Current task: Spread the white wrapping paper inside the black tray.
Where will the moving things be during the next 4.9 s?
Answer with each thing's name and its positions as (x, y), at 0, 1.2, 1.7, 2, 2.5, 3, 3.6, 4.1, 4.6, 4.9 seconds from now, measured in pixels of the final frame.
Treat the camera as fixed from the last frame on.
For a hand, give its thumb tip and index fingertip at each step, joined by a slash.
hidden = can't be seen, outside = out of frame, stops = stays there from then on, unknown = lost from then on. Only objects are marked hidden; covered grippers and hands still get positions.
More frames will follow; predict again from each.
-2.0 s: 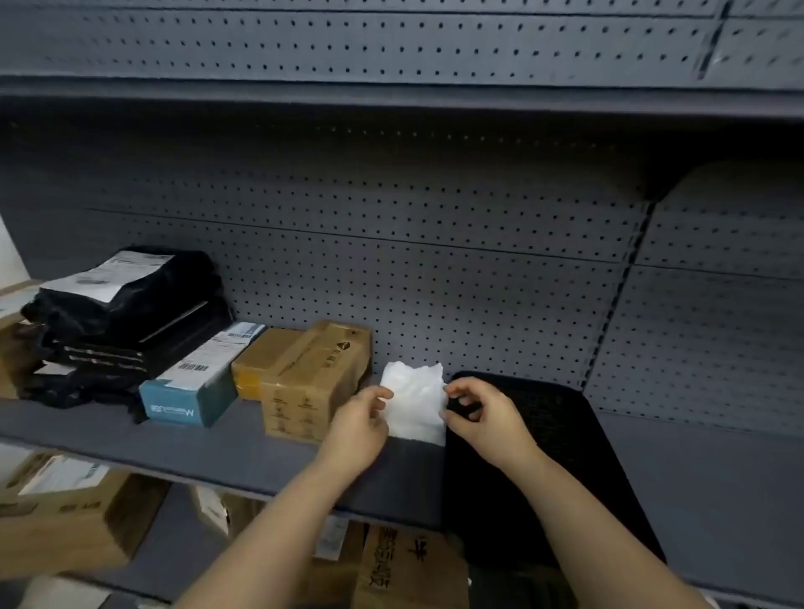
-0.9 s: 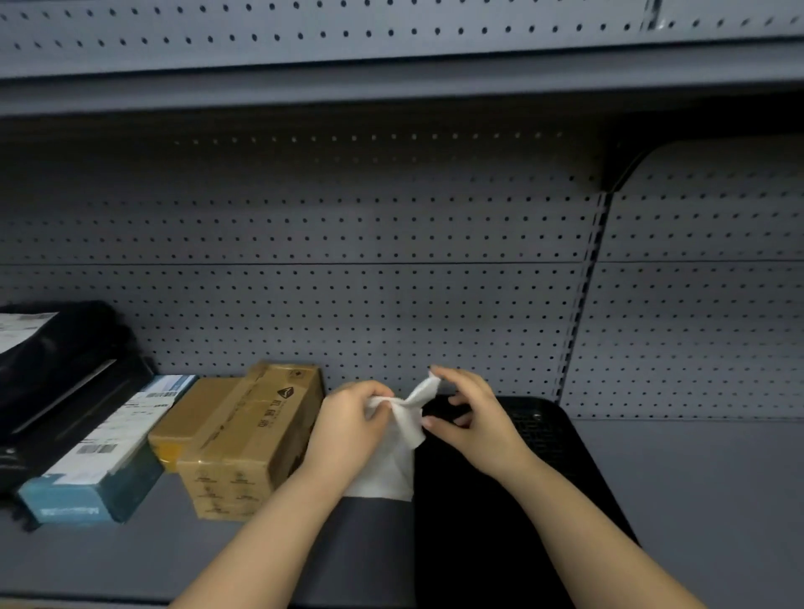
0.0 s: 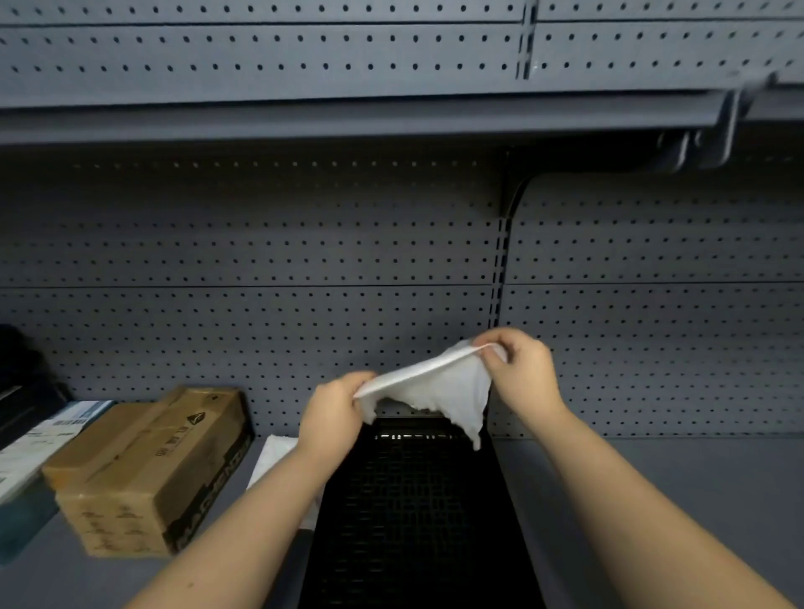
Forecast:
white wrapping paper sheet: (437, 383) (417, 467) (419, 462) (421, 447) (416, 437) (408, 488) (411, 562) (422, 538) (415, 555) (415, 555)
left hand: (352, 400)/(378, 379) (359, 442)/(350, 438) (364, 436)/(356, 426) (386, 442)/(370, 395) (366, 434)/(350, 391) (340, 541)/(336, 527) (354, 565)/(369, 518) (399, 588)/(409, 479) (326, 489)/(333, 410) (144, 439)/(160, 395)
right hand: (489, 350)/(472, 347) (458, 451)/(484, 449) (468, 429)/(479, 427) (468, 406)/(464, 397) (480, 406)/(477, 405) (516, 533)/(509, 523) (544, 600)/(483, 558) (454, 591)/(427, 479) (386, 511)/(379, 415) (203, 468)/(242, 399)

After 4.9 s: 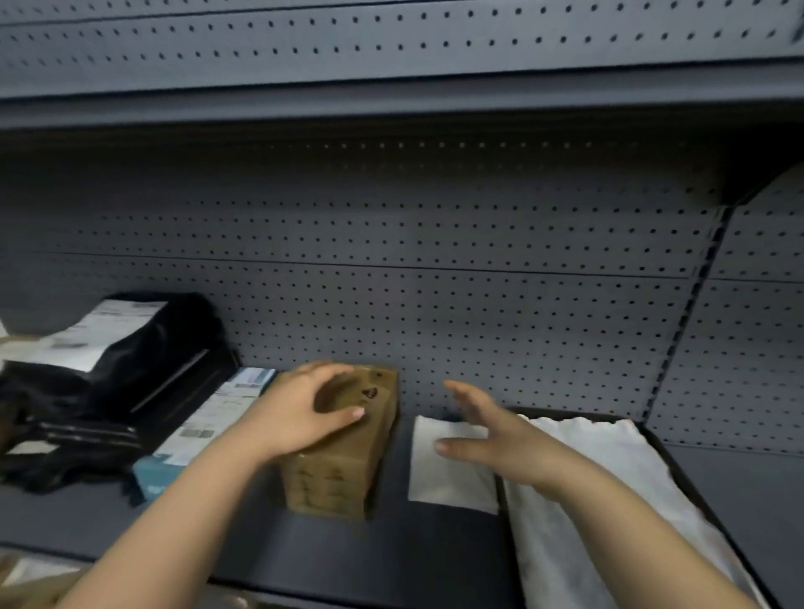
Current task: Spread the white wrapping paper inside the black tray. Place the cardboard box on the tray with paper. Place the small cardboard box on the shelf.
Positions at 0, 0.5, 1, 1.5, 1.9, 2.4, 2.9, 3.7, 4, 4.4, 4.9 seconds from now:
printed brown cardboard box: (342, 443) (344, 438) (398, 397) (613, 413) (675, 474) (644, 494) (618, 513) (601, 486) stops
small brown and yellow cardboard box: (285, 413) (285, 413) (285, 413) (285, 413) (285, 413) (285, 413) (285, 413) (285, 413) (279, 416) (289, 412) (318, 386)
left hand: (368, 410)/(357, 368) (335, 413)/(331, 384) (384, 422)/(378, 372) (641, 483)/(623, 396) (782, 590)/(715, 476) (700, 495)/(646, 435) (660, 497)/(614, 453) (312, 424)/(288, 393) (263, 430)/(255, 388) (271, 450)/(270, 386) (303, 423)/(309, 371)
right hand: (433, 443)/(442, 379) (336, 421)/(364, 407) (392, 432)/(414, 381) (655, 484)/(695, 385) (756, 594)/(774, 446) (722, 505)/(724, 447) (682, 510)/(676, 461) (389, 424)/(409, 368) (283, 438)/(308, 386) (267, 456)/(298, 393) (305, 425)/(327, 369)

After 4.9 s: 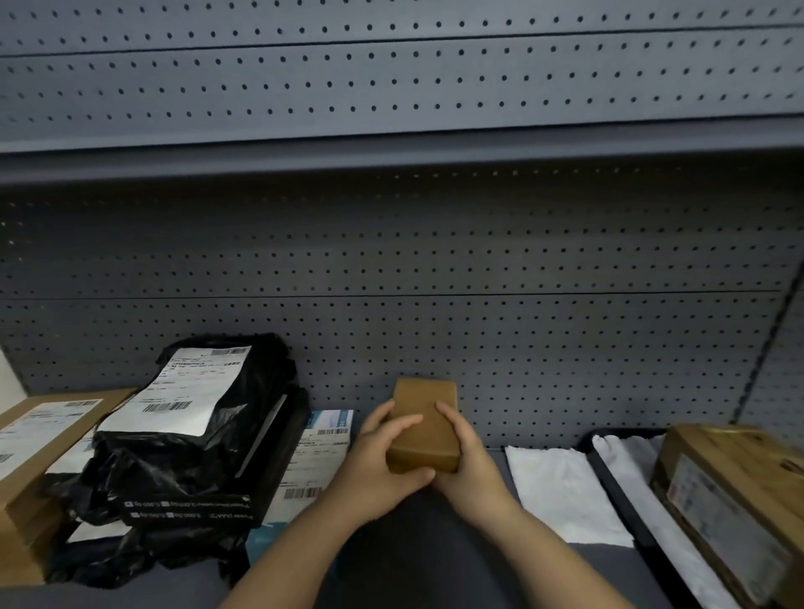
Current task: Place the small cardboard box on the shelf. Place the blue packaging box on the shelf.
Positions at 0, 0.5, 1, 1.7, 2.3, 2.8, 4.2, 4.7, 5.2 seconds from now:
small brown and yellow cardboard box: (423, 426) (694, 347) outside outside outside outside hidden hidden hidden
blue box with white label: (305, 475) (305, 475) (305, 475) (305, 475) (305, 475) (305, 475) (305, 475) (319, 486) (329, 478)
left hand: (432, 470)/(423, 410) (777, 377)/(735, 314) outside outside outside outside (492, 540)/(435, 466) (326, 527)/(302, 478) (340, 545)/(329, 494)
right hand: (419, 470)/(433, 407) (724, 395)/(742, 306) outside outside outside outside (556, 558)/(548, 454) (344, 533)/(345, 456) (320, 575)/(333, 485)

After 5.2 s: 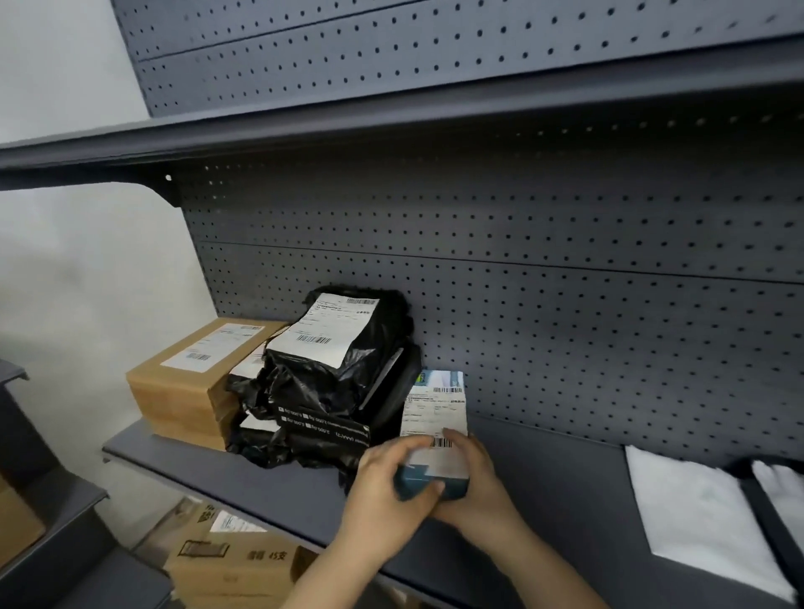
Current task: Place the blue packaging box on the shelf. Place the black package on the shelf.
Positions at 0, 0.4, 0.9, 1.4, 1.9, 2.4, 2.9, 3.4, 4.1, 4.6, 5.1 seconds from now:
blue box with white label: (433, 429) (445, 431) (498, 428) outside hidden hidden outside outside outside outside outside
left hand: (441, 488)/(435, 441) (468, 490)/(456, 424) (525, 515)/(516, 430) outside unknown
right hand: (420, 508)/(437, 435) (448, 511)/(448, 437) (489, 527)/(502, 437) outside unknown

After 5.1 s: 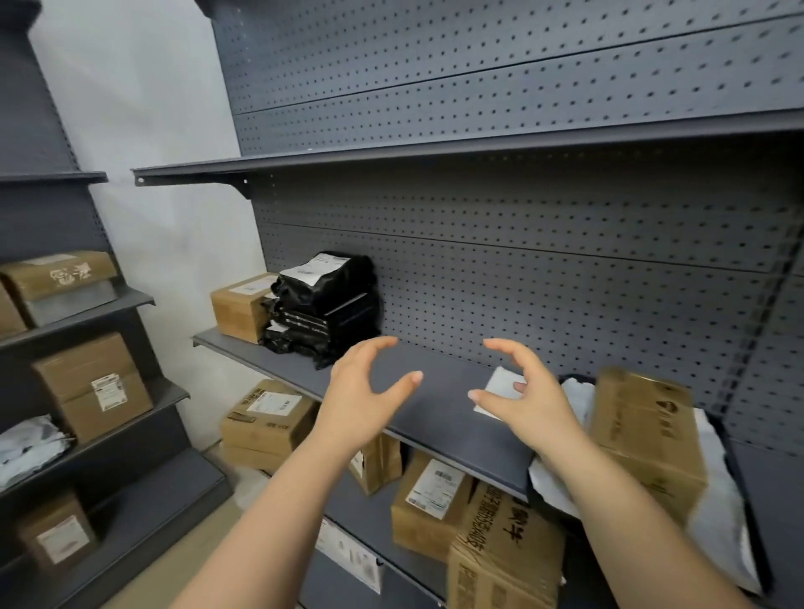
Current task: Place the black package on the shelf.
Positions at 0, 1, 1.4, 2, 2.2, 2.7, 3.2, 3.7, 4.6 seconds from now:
black plastic package with white label: (320, 279) (320, 279) (310, 275) (311, 268) (316, 264) (365, 287) (544, 385) outside outside
left hand: (418, 369)/(397, 335) (286, 270)/(278, 248) (307, 270)/(312, 254) (313, 266)/(318, 242) (318, 261)/(324, 236) (367, 285)/(378, 252) (556, 385)/(572, 329) outside unknown
right hand: (470, 388)/(482, 342) (332, 288)/(344, 269) (308, 270)/(322, 255) (312, 269)/(324, 251) (318, 266)/(328, 245) (367, 294)/(381, 268) (553, 396)/(582, 353) outside unknown

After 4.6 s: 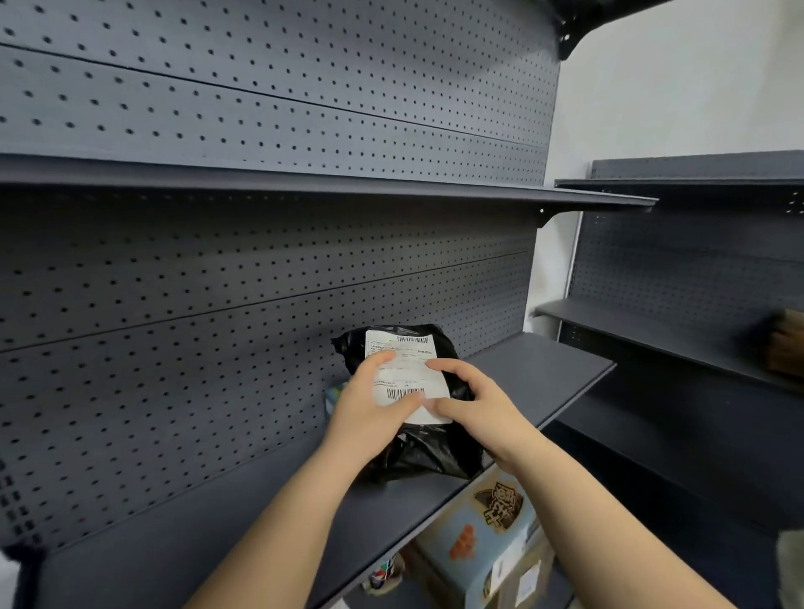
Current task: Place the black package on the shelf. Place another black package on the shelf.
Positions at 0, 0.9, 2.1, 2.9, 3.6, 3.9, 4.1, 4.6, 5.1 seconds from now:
black plastic package with white label: (410, 397) (477, 335) (466, 368) (475, 353) hidden hidden hidden hidden hidden
left hand: (419, 391)/(397, 349) (485, 335)/(460, 314) (456, 365)/(438, 347) (377, 374)/(350, 346) outside unknown
right hand: (428, 400)/(427, 362) (491, 342)/(481, 320) (473, 372)/(460, 353) (387, 363)/(377, 324) outside unknown

